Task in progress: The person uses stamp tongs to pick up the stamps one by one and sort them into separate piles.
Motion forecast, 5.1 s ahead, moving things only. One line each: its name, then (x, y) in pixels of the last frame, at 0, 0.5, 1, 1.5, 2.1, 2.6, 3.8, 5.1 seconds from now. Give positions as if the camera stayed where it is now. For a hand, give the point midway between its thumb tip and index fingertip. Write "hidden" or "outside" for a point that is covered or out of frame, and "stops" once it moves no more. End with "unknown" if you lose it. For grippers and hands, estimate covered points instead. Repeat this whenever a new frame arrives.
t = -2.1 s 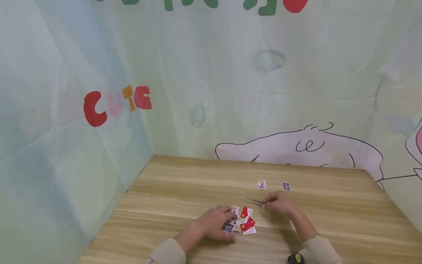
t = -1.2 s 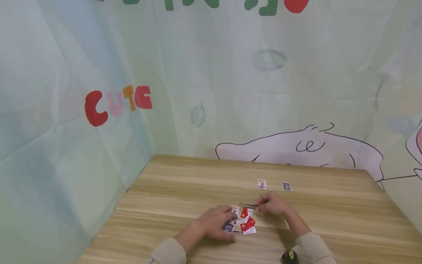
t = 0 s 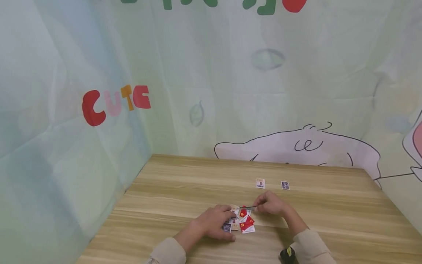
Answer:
metal stamp tongs: (249, 208) (251, 205) (256, 206) (261, 204) (269, 198) (274, 196) (278, 191) (276, 188)
peach illustrated stamp: (235, 211) (235, 208) (240, 206) (245, 202) (253, 195) (258, 192) (263, 186) (262, 185)
left hand: (228, 224) (227, 221) (227, 224) (226, 231) (226, 236) (224, 237) stops
right hand: (246, 208) (249, 205) (255, 206) (260, 206) (266, 201) (272, 199) (275, 195) (272, 192)

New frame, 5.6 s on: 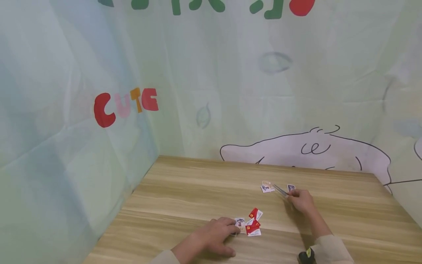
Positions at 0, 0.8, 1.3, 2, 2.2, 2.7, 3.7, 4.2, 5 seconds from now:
metal stamp tongs: (282, 191) (283, 193) (283, 197) (282, 202) (282, 203) (282, 209) (279, 222) (275, 231) (271, 230)
left hand: (230, 240) (230, 240) (232, 238) (241, 243) stops
right hand: (279, 196) (280, 198) (281, 202) (280, 206) (281, 208) (280, 213) (279, 225) (275, 231) (270, 231)

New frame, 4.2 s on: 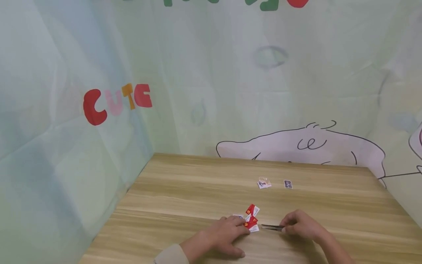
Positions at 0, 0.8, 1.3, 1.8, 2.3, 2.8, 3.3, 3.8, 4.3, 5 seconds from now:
metal stamp tongs: (272, 227) (268, 226) (269, 229) (273, 229) (275, 222) (269, 217) (265, 211) (260, 202) (257, 196) (252, 192)
red and white stamp: (252, 227) (252, 227) (252, 228) (255, 226) (257, 218) (252, 210) (248, 205) (243, 196) (241, 188) (239, 184)
left hand: (239, 240) (239, 241) (239, 241) (238, 240) (234, 233) unknown
right hand: (272, 228) (267, 228) (267, 228) (272, 229) (276, 225) (267, 218) (263, 212) (259, 204) (255, 198) (249, 193)

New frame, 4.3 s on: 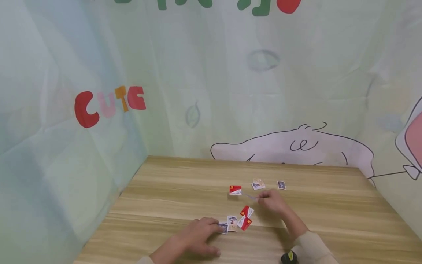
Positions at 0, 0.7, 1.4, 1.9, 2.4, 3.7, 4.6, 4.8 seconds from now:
metal stamp tongs: (251, 197) (246, 193) (244, 192) (244, 191) (246, 192) (248, 200) (245, 206) (245, 209)
right hand: (249, 199) (244, 195) (241, 194) (242, 194) (245, 195) (246, 203) (244, 209) (243, 212)

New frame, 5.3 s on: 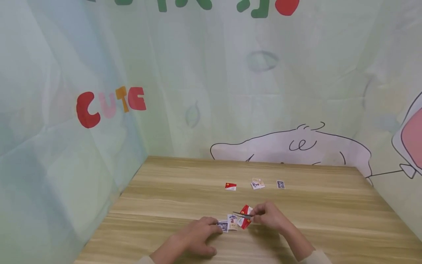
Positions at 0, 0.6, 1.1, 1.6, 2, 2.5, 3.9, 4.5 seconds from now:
metal stamp tongs: (243, 216) (242, 224) (239, 226) (239, 227) (237, 226) (238, 228) (244, 225) (255, 221)
dark blue stamp: (223, 227) (223, 227) (223, 227) (223, 227) (223, 227) (223, 226) (228, 221) (237, 216)
left hand: (212, 238) (212, 239) (212, 239) (212, 239) (211, 240) (212, 239) (217, 238) (221, 236)
right hand: (243, 217) (242, 224) (239, 226) (239, 227) (238, 225) (237, 227) (245, 227) (254, 221)

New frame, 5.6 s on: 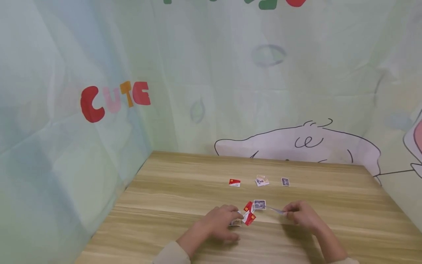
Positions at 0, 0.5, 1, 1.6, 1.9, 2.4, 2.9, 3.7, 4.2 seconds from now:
metal stamp tongs: (277, 210) (282, 209) (289, 206) (297, 198) (299, 196) (300, 193) (301, 193) (302, 193) (293, 199)
dark blue stamp: (260, 205) (266, 202) (274, 197) (282, 189) (285, 186) stops
left hand: (233, 226) (235, 224) (236, 224) (240, 224) (241, 222) stops
right hand: (276, 213) (281, 210) (288, 208) (295, 201) (297, 199) (298, 197) (298, 197) (301, 198) (291, 202)

